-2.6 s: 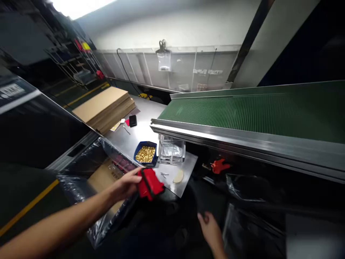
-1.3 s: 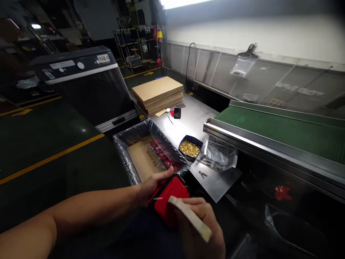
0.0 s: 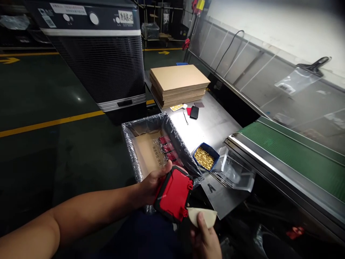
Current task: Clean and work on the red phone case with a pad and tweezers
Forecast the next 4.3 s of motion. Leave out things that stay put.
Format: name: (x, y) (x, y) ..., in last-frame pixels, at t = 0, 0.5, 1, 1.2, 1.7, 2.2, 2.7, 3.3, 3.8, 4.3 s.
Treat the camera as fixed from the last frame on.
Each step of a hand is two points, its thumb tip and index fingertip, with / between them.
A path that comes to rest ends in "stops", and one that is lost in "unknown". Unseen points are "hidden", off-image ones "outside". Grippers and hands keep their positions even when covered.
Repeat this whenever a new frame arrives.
red and black phone case: (174, 193) (193, 206) (220, 237) (230, 237) (231, 230) (254, 232) (257, 235) (254, 240) (237, 233) (227, 224)
beige half-round pad: (202, 217) (217, 213) (221, 196) (222, 195) stops
small metal clipper-style tweezers: (211, 188) (211, 188) (211, 188) (211, 188) (211, 188) (211, 188) (211, 188) (212, 185) (209, 184) (206, 183)
left hand: (173, 160)/(188, 173) (185, 170)/(208, 200) (210, 203)/(216, 207) (223, 217)/(210, 194) (236, 225)/(221, 195) outside/(249, 205) outside/(260, 211) outside/(253, 209) (249, 258)/(225, 203) (219, 211)/(225, 196)
right hand: (201, 211)/(196, 213) (214, 209)/(213, 211) (221, 195)/(225, 199) (220, 193)/(220, 197) (243, 232)/(227, 209) (261, 248)/(252, 215) (269, 246)/(249, 213) (221, 188)/(217, 184) (212, 184)/(212, 183) (215, 186)/(211, 186)

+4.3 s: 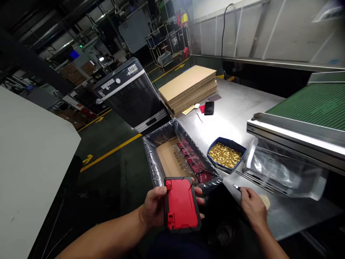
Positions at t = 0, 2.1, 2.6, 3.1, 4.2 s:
red and black phone case: (181, 204) (177, 227) (177, 232) (176, 225) hidden
small metal clipper-style tweezers: (238, 189) hidden hidden (249, 224) (271, 231)
left hand: (167, 189)/(193, 182) outside/(197, 200) outside/(200, 206) outside/(196, 198) unknown

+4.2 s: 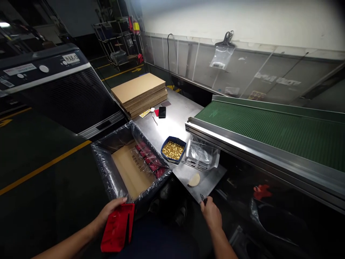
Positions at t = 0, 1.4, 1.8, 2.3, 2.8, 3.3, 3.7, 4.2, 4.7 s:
red and black phone case: hidden (132, 226) (138, 229) (138, 233) (139, 235) (148, 220) (155, 218) (156, 227) (164, 209)
small metal clipper-style tweezers: (203, 199) (124, 207) (131, 206) (131, 208) (132, 205) (162, 192) (170, 187) (166, 190) (186, 187)
right hand: (203, 199)/(206, 198) (134, 214)/(133, 215) (143, 211)/(140, 205) (146, 210)/(137, 202) (148, 214)/(141, 202) (168, 200)/(160, 201) (176, 187)/(170, 191) (173, 188)/(166, 195) (194, 190)/(179, 193)

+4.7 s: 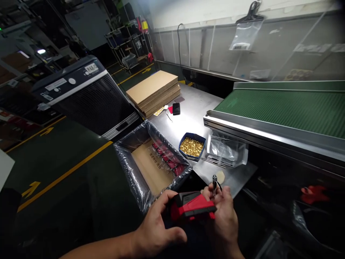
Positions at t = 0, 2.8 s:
red and black phone case: (193, 207) (203, 203)
small metal clipper-style tweezers: (216, 184) (232, 173)
left hand: (187, 234)/(182, 204) (223, 216)/(206, 190)
right hand: (225, 188)/(207, 191) (317, 173)/(304, 173)

